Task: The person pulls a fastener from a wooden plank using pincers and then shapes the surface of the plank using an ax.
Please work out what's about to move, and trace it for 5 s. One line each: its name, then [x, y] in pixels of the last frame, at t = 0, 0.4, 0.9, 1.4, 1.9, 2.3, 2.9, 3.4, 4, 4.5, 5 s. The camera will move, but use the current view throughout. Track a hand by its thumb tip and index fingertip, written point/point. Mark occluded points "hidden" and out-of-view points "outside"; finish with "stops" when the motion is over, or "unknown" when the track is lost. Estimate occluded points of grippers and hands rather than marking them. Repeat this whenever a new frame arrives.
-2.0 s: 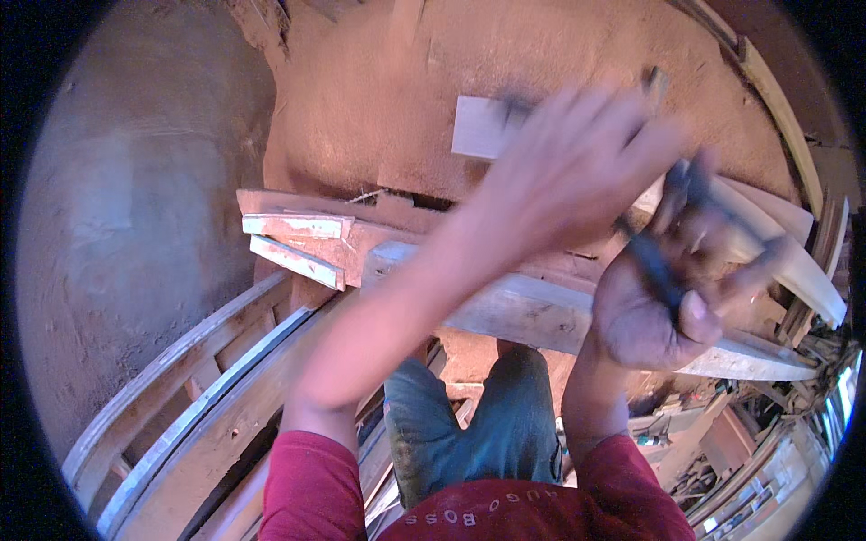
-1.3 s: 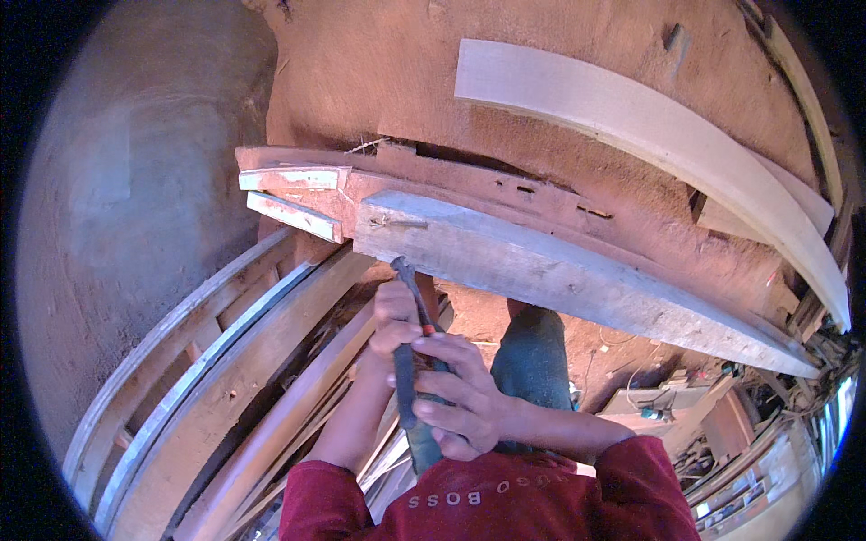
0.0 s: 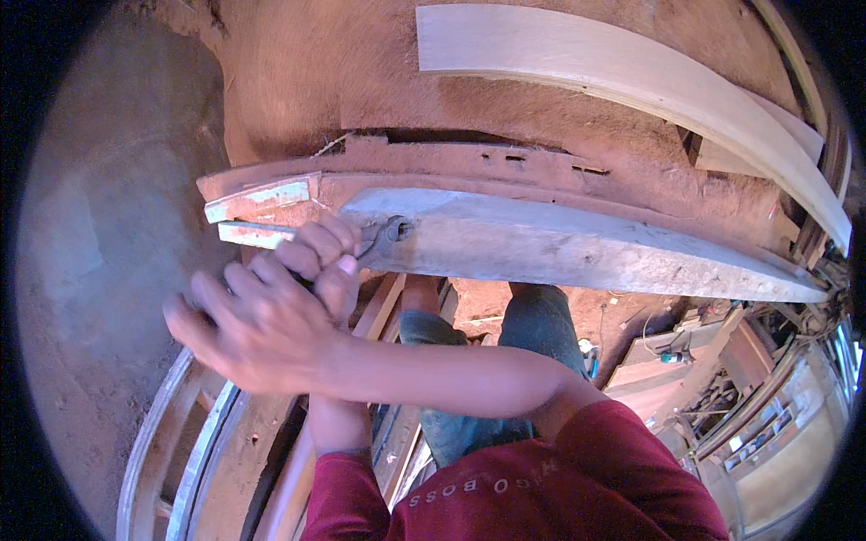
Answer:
pincers with dark blue and orange handles: [322, 264] [318, 270] [369, 294] [381, 294] [402, 291] [446, 263] [436, 283] [386, 288] [402, 288] [426, 291] [459, 287]
left hand: [356, 266]/[317, 273] [342, 263]/[301, 270] [422, 276]/[396, 301] [411, 262]/[389, 290] [413, 267]/[399, 299] [470, 257]/[466, 273] [481, 287]/[469, 273] [446, 297]/[439, 273] [467, 261]/[449, 268] [478, 306]/[459, 289] [510, 305]/[495, 294]
right hand: [202, 337]/[191, 303] [202, 339]/[166, 297] [318, 454]/[271, 446] [285, 439]/[271, 392] [387, 466]/[360, 433] [444, 381]/[462, 349] [474, 417]/[531, 330] [329, 426]/[342, 328] [403, 512]/[380, 425] [439, 434]/[459, 419] [504, 425]/[512, 397]

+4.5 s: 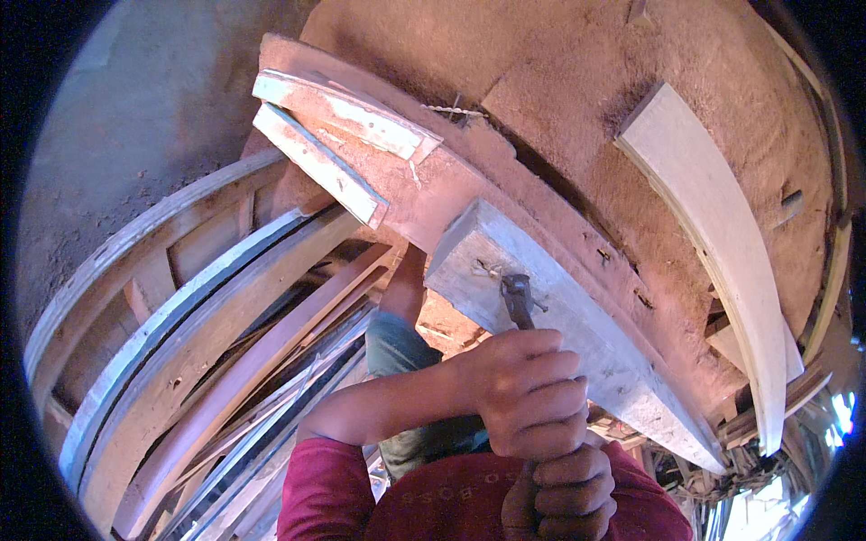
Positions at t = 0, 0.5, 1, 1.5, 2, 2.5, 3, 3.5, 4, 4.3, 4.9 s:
pincers with dark blue and orange handles: [536, 392] [546, 386] [573, 397] [584, 391] [510, 415] [496, 379] [456, 345] [401, 268] [374, 196] [256, 274] [361, 436]
left hand: [564, 420]/[570, 409] [578, 423]/[578, 413] [596, 417]/[600, 405] [600, 411]/[611, 394] [530, 374]/[529, 362] [483, 353]/[467, 348] [442, 315]/[422, 318] [418, 236]/[379, 237] [395, 143]/[373, 174] [272, 242]/[266, 272] [364, 439]/[354, 398]
right hand: outside/[535, 532] [559, 537]/[562, 511] outside outside/[726, 488] outside/[495, 539] outside [297, 493]/[357, 469] [190, 240]/[224, 244] [256, 127]/[281, 107] [311, 402]/[318, 362] [508, 468]/[515, 455]

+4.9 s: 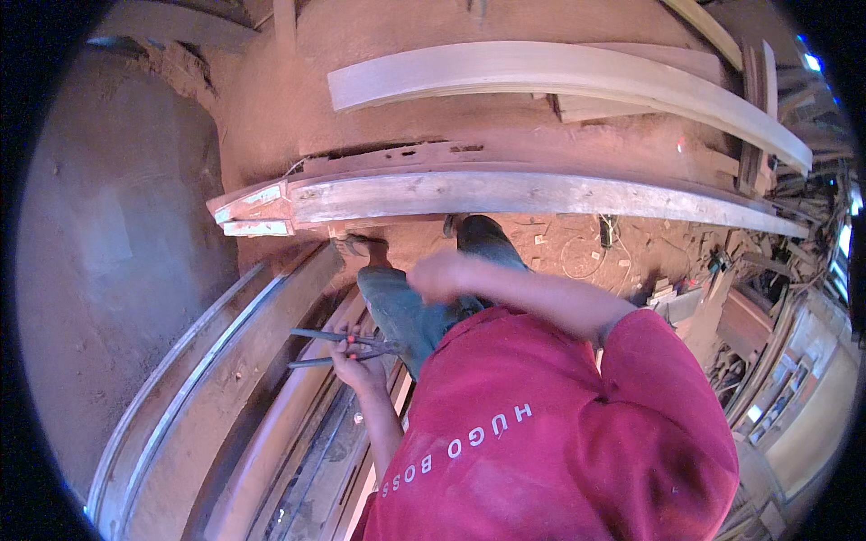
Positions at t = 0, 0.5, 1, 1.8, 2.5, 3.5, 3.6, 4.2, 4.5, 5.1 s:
pincers with dark blue and orange handles: [346, 348] [369, 317] [478, 326] [623, 324] [619, 348] [660, 323] [673, 316] [722, 309] [741, 290] [793, 240]
left hand: [342, 342]/[331, 326] [380, 325]/[373, 301] [452, 335]/[455, 318] [619, 315]/[624, 294] [717, 258]/[717, 249] [736, 191]/[732, 184] [735, 178]/[730, 171] [753, 204]/[749, 197] [766, 214]/[764, 205] [773, 220]/[773, 213]
right hand: [429, 298]/[433, 290] [596, 149]/[590, 142] [499, 345]/[497, 318] [617, 330]/[609, 329] [621, 344]/[618, 344] [660, 319]/[653, 322] [674, 314]/[667, 315] [719, 310]/[719, 310] [740, 291]/[737, 293] [793, 252]/[793, 249]

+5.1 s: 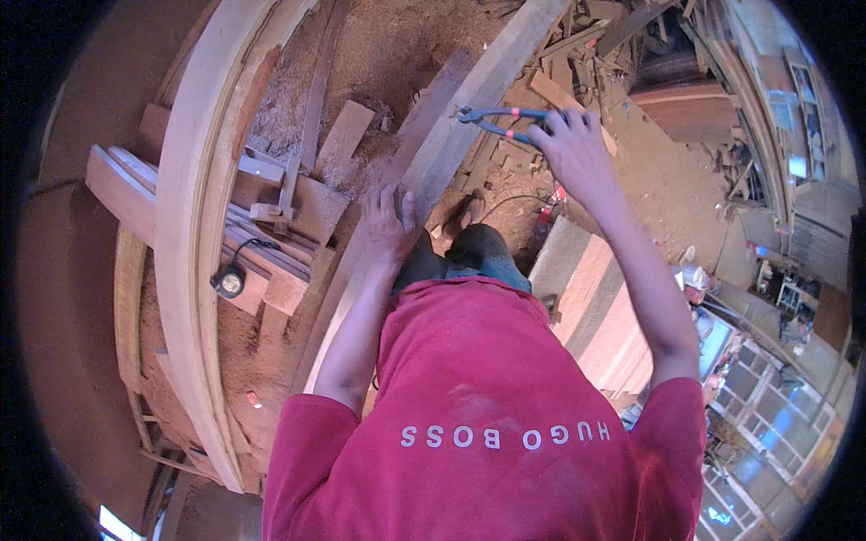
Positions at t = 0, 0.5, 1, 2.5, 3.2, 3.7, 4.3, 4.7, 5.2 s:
pincers with dark blue and orange handles: [511, 123] [486, 89] [468, 88] [480, 97] [499, 91] [512, 85] [512, 82] [509, 89] [484, 97]
left hand: [411, 197]/[399, 183] [404, 205]/[390, 188] [405, 203]/[394, 188] [316, 266]/[317, 256] [298, 387]/[301, 391] [301, 389]/[305, 393] [296, 392]/[302, 396] [296, 387]/[300, 390] [372, 229]/[344, 209]
right hand: [547, 145]/[541, 135] [506, 101]/[509, 91] [491, 101]/[494, 91] [503, 93]/[498, 82] [523, 70]/[513, 60] [538, 62]/[522, 55] [536, 65]/[522, 58] [544, 86]/[530, 82] [516, 107]/[510, 100]

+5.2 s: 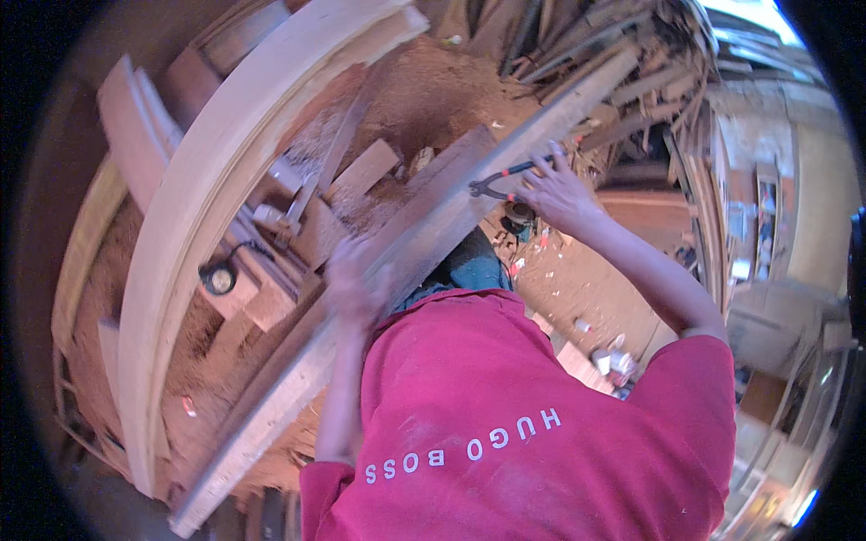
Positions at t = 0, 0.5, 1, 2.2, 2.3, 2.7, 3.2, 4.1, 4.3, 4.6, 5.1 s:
pincers with dark blue and orange handles: [509, 183] [485, 194] [485, 200] [489, 196] [482, 200] [467, 213] [493, 161] [352, 166] [321, 179] [326, 199] [300, 234]
left hand: [383, 271]/[365, 246] [499, 217]/[491, 180] [478, 226]/[467, 186] [486, 209]/[479, 174] [485, 215]/[477, 182] [478, 232]/[467, 199] [493, 208]/[484, 178] [331, 158]/[361, 146] [286, 179]/[326, 153] [282, 204]/[333, 167] [283, 244]/[292, 230]
right hand: [533, 200]/[528, 191] [498, 243]/[501, 222] [477, 234]/[498, 174] [468, 182]/[469, 182] [445, 203]/[450, 203] [405, 240]/[418, 239] [503, 151]/[489, 133] [422, 219]/[427, 195] [384, 246]/[376, 225] [350, 266]/[343, 250] [380, 184]/[383, 164]

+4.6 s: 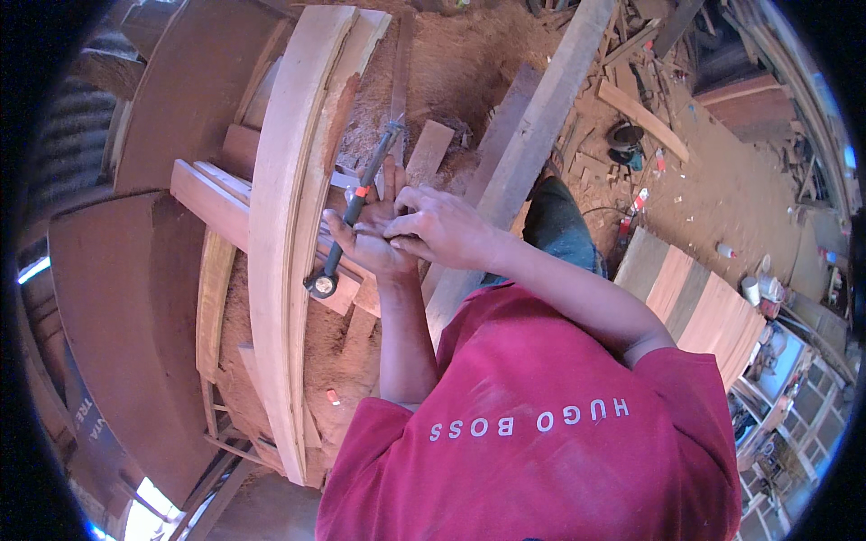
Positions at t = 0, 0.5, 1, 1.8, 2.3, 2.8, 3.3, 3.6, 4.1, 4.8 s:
pincers with dark blue and orange handles: [359, 197] [353, 231] [371, 282] [496, 46] outside outside outside outside outside outside
left hand: [322, 215]/[356, 170] [340, 244]/[347, 230] [344, 294]/[344, 262] [481, 78]/[469, 76] outside outside outside outside outside outside
right hand: [403, 244]/[392, 232] [398, 168]/[397, 150] [435, 235]/[428, 234] [516, 48]/[510, 15] outside outside outside outside outside outside

